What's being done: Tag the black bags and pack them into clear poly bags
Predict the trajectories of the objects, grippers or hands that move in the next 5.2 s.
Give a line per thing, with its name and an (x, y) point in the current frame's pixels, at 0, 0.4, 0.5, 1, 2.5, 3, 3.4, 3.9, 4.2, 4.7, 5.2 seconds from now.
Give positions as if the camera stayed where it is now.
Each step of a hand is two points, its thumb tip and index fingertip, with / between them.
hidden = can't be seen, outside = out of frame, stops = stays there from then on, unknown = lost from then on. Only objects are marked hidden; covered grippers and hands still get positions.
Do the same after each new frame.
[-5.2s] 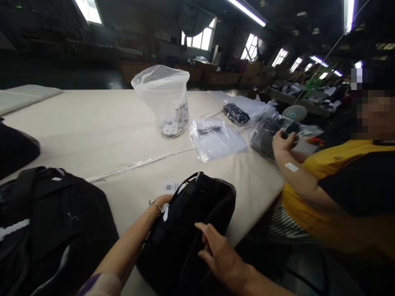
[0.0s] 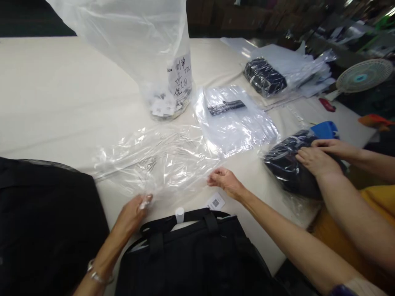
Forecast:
clear poly bag: (157, 164) (151, 194) (151, 194) (151, 194) (160, 172) (148, 169) (146, 174) (144, 180) (124, 184) (160, 170) (177, 179)
white QR code tag: (215, 202) (214, 200) (209, 209) hidden hidden hidden hidden hidden hidden hidden hidden
black fabric bag: (46, 226) (46, 226) (46, 226) (46, 226) (46, 226) (118, 175) (191, 122) (240, 121) stops
left hand: (151, 195)/(148, 204) (171, 243)/(165, 255) unknown
right hand: (211, 171)/(214, 172) (216, 183)/(218, 184) (208, 198)/(209, 205) (211, 212)/(211, 212) (173, 208)/(158, 190) unknown

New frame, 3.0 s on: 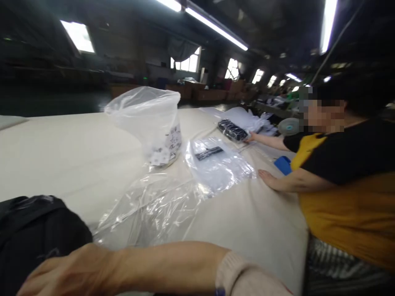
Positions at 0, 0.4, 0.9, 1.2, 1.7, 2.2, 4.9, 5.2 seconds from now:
clear poly bag: (154, 210) (151, 216) (148, 224) (139, 222) (163, 212) (176, 222) outside outside
black fabric bag: (113, 231) (188, 167) (222, 163) stops

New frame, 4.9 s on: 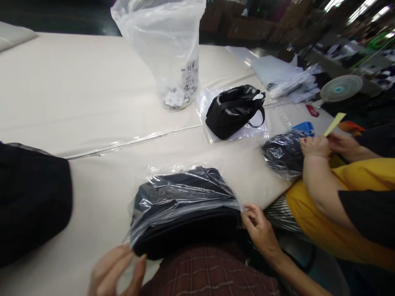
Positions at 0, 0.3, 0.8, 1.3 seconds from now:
black fabric bag: (185, 215) (183, 208) (182, 201) (175, 180)
clear poly bag: (185, 200) (181, 197) (184, 203) (179, 181)
left hand: (154, 260)/(159, 249) (213, 233)/(220, 213) (181, 222)/(190, 212) (197, 201)/(203, 186)
right hand: (243, 211)/(244, 207) (235, 202)/(227, 195) (234, 223)/(234, 217) (232, 200)/(236, 200)

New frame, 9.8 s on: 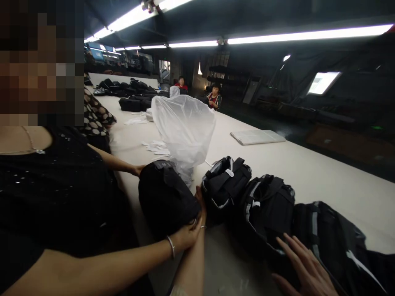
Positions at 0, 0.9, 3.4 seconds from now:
black fabric bag: (330, 247) hidden outside
black fabric bag: (267, 214) hidden outside
black fabric bag: (226, 186) hidden outside

